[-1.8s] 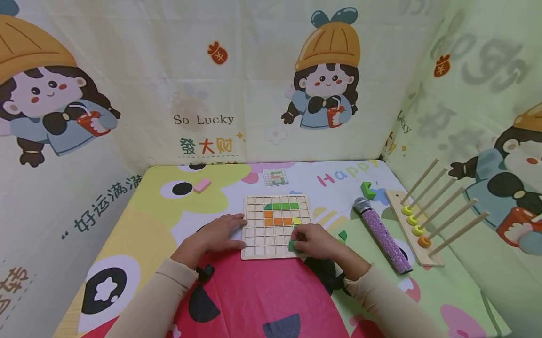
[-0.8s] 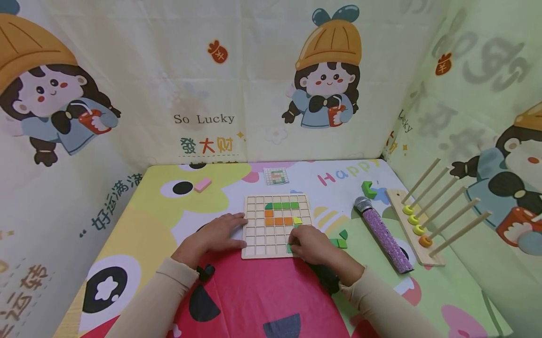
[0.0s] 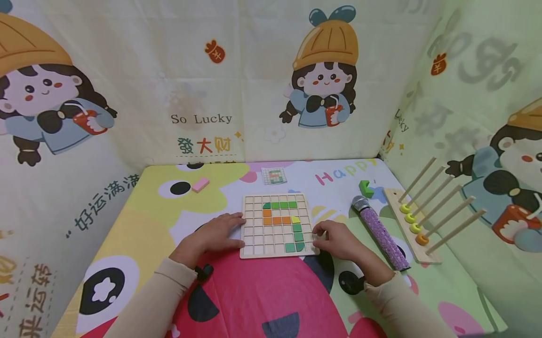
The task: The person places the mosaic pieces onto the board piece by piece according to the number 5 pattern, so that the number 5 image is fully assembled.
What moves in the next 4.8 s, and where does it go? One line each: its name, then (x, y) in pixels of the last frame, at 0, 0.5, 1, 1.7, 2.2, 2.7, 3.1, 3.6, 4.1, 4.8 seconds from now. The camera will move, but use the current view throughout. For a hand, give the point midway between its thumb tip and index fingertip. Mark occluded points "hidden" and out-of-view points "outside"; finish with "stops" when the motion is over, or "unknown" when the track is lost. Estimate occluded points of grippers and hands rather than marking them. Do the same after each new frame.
teal green square tile: (333, 240) (333, 239) (332, 240) (323, 235) (298, 239) (278, 246) stops
right hand: (314, 241) (329, 245) (333, 245) (323, 237) (300, 241) (279, 247) (278, 247) (278, 250) (277, 248) (312, 237)

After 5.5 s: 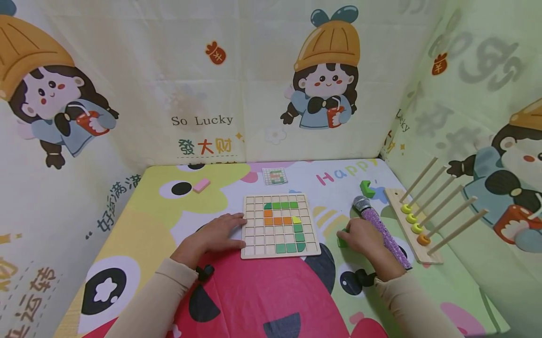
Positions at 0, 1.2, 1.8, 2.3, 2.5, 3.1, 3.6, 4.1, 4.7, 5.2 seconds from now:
dark green quarter-circle tile: hidden (309, 230) (275, 242) (267, 246) (267, 248) stops
right hand: (345, 238) (308, 230) (276, 244) (268, 248) (270, 248) (267, 252) (278, 247) (311, 240) (340, 246) (342, 245)

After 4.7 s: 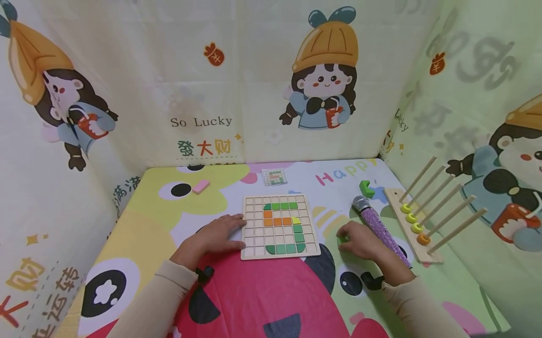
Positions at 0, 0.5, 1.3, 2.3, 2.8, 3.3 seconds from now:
light green square tile: (341, 241) (340, 240) (311, 227) (272, 235) (269, 239) (268, 239)
right hand: (339, 246) (341, 245) (312, 229) (274, 236) (269, 240) (268, 240)

